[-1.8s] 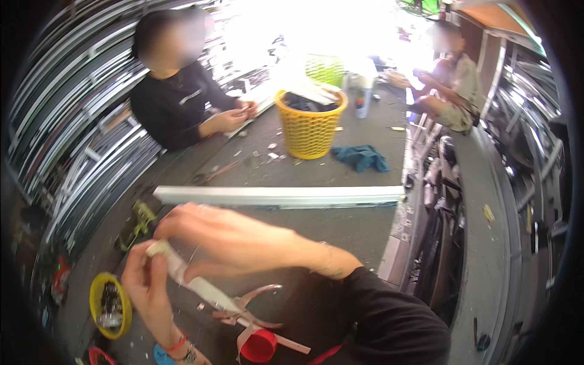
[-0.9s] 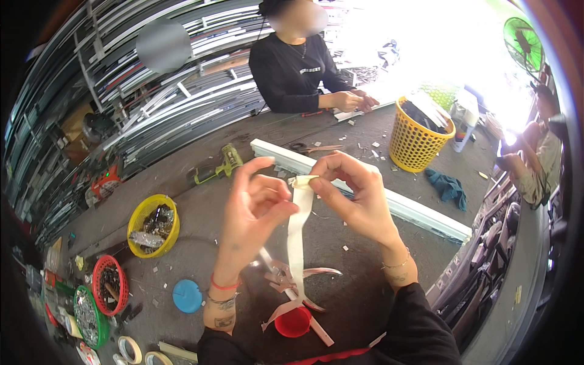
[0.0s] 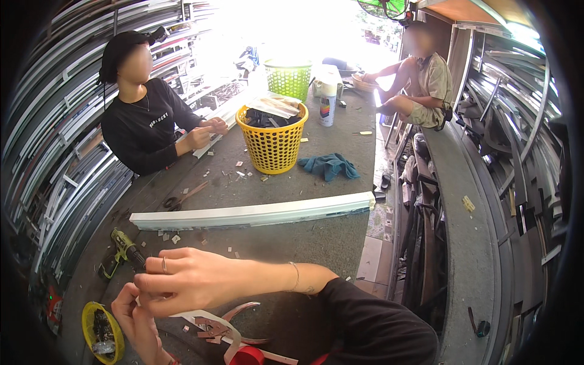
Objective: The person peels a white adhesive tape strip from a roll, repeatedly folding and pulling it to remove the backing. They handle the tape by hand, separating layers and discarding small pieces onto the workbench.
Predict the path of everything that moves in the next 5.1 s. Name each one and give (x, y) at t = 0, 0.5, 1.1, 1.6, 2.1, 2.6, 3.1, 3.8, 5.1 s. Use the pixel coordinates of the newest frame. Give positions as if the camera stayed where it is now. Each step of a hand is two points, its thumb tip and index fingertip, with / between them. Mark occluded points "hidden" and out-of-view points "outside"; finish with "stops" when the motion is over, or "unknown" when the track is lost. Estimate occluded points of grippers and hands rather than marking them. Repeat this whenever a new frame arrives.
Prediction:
white adhesive tape strip: (205, 317) (192, 315) (178, 304) (192, 291) (191, 289) (209, 295) (174, 298) (197, 312) (198, 310)
left hand: (137, 299)/(130, 279) (125, 294)/(124, 279) (152, 279)/(155, 274) (169, 277)/(161, 258) (164, 280)/(140, 249) (161, 285)/(160, 274) (132, 283)/(138, 277) (125, 276)/(130, 274) (125, 274)/(125, 275)
right hand: (166, 307)/(155, 300) (168, 303)/(158, 295) (159, 227)/(147, 212) (164, 257)/(157, 249) (172, 262)/(165, 255) (171, 280)/(171, 265) (152, 284)/(147, 272) (156, 284)/(153, 272) (161, 288)/(158, 278)

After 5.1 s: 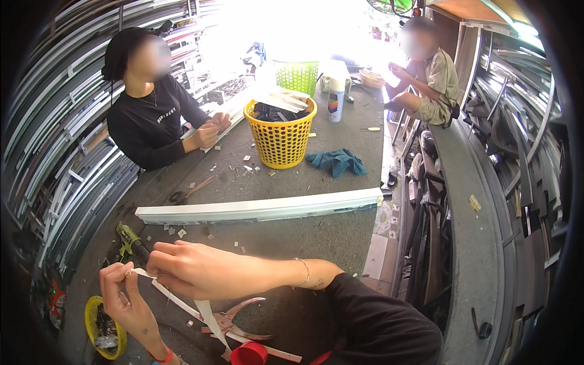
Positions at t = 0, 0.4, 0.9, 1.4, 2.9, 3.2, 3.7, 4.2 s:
white adhesive tape strip: (203, 306) (200, 292) (200, 280) (212, 283) (198, 290) (202, 296) (219, 299) (232, 298)
left hand: (130, 268)/(129, 270) (164, 267)/(145, 274) (178, 286)/(146, 256) (158, 269)/(163, 268) (163, 268)/(145, 278) (160, 273)/(143, 280) (168, 271)/(153, 266) (162, 284)/(159, 283)
right hand: (166, 283)/(163, 273) (173, 277)/(167, 268) (173, 257)/(173, 253) (165, 276)/(170, 271) (164, 278)/(169, 266) (162, 230)/(173, 215) (160, 281)/(168, 261) (170, 305)/(179, 281)

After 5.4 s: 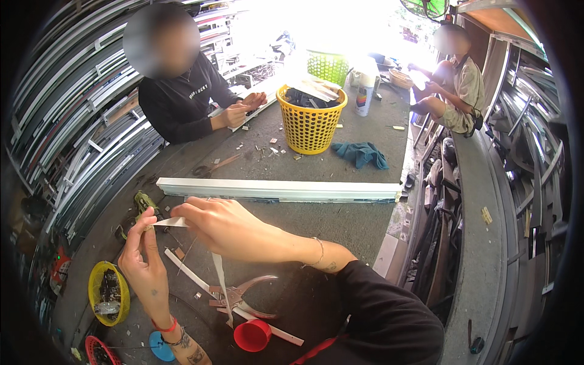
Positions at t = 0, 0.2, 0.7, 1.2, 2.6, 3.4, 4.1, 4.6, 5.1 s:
white adhesive tape strip: (217, 260) (215, 266) (236, 278) (234, 280) (239, 209) (237, 204) (231, 200) (233, 196) (243, 202)
left hand: (148, 227)/(152, 219) (153, 229)/(151, 225) (167, 235)/(146, 244) (159, 248)/(152, 223) (197, 210)/(181, 215) (172, 205)/(166, 207) (180, 217)/(163, 219) (191, 207)/(181, 194) (197, 216)/(190, 191)
right hand: (194, 230)/(179, 212) (198, 227)/(175, 202) (200, 245)/(174, 228) (185, 258)/(178, 247) (288, 207)/(275, 208) (304, 205)/(294, 204) (293, 183)/(285, 183) (290, 186)/(289, 188) (296, 186)/(301, 201)

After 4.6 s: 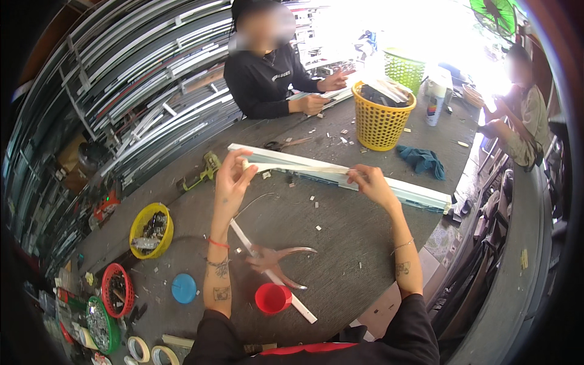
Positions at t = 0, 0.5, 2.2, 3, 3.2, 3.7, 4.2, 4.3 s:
white adhesive tape strip: (297, 168) (305, 175) (293, 173) (304, 161) (308, 162) (310, 165) (305, 164) (300, 166)
left hand: (258, 167)/(252, 154) (262, 174)/(261, 152) (223, 166)/(228, 156) (226, 166)/(224, 153) (230, 167)/(234, 165) (227, 172)/(231, 171) (231, 168)/(217, 175) (236, 172)/(214, 177)
right hand: (350, 173)/(349, 175) (356, 174)/(358, 190) (357, 175)/(356, 151) (380, 156)/(381, 138) (383, 154)/(384, 138) (384, 153)/(382, 142) (382, 155)/(380, 146) (378, 157)/(376, 149)

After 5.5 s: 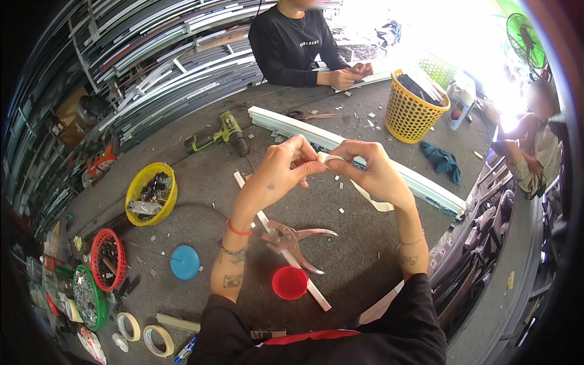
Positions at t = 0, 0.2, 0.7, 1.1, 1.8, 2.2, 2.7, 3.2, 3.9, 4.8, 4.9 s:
white adhesive tape strip: (361, 190) (364, 185) (339, 156) (328, 158) (321, 155) (318, 167) (355, 198) (312, 149) (317, 155) (316, 158) (309, 151)
left hand: (323, 167)/(313, 162) (309, 143)/(306, 142) (321, 153)/(326, 146) (321, 151)/(320, 152) (327, 161)/(308, 160) (334, 181)/(314, 138) (327, 163)/(325, 153) (299, 130)/(311, 148) (295, 127)/(302, 155) (295, 133)/(297, 152) (298, 136)/(296, 152)
right hand: (331, 166)/(330, 162) (333, 155)/(333, 153) (332, 159)/(331, 157) (335, 158)/(333, 155) (327, 162)/(329, 154) (322, 167)/(324, 160) (323, 156)/(324, 155) (322, 160)/(326, 131) (326, 164)/(324, 137) (308, 156)/(315, 128) (307, 157)/(313, 128)

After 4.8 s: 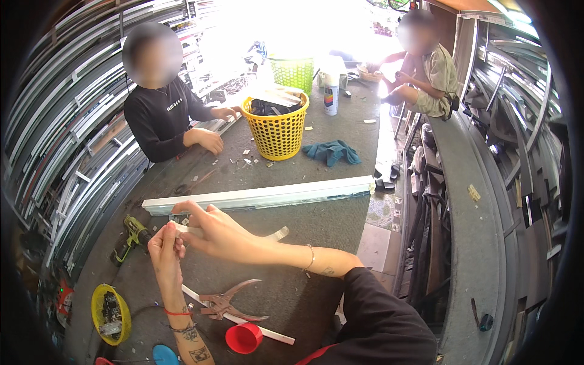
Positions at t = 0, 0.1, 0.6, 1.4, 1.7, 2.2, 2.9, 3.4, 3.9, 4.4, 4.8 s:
white adhesive tape strip: (193, 233) (184, 230) (183, 226) (197, 233) (195, 234) (195, 238) (208, 239) (187, 241) (197, 245) (147, 266) (149, 258)
left hand: (168, 221)/(179, 234) (171, 222)/(179, 234) (192, 241)/(186, 231) (195, 237)/(196, 236) (193, 236)/(192, 237) (211, 251)/(190, 232) (192, 241)/(193, 225) (164, 234)/(167, 235) (147, 239)/(149, 244) (110, 246)/(117, 252) (114, 244)/(120, 249)
right hand: (184, 237)/(176, 211) (183, 238)/(174, 212) (199, 237)/(178, 206) (207, 235)/(183, 212) (206, 236)/(181, 216) (207, 236)/(180, 220) (198, 243)/(174, 214) (195, 235)/(185, 214) (226, 248)/(223, 247) (289, 319)/(263, 340) outside/(400, 334)

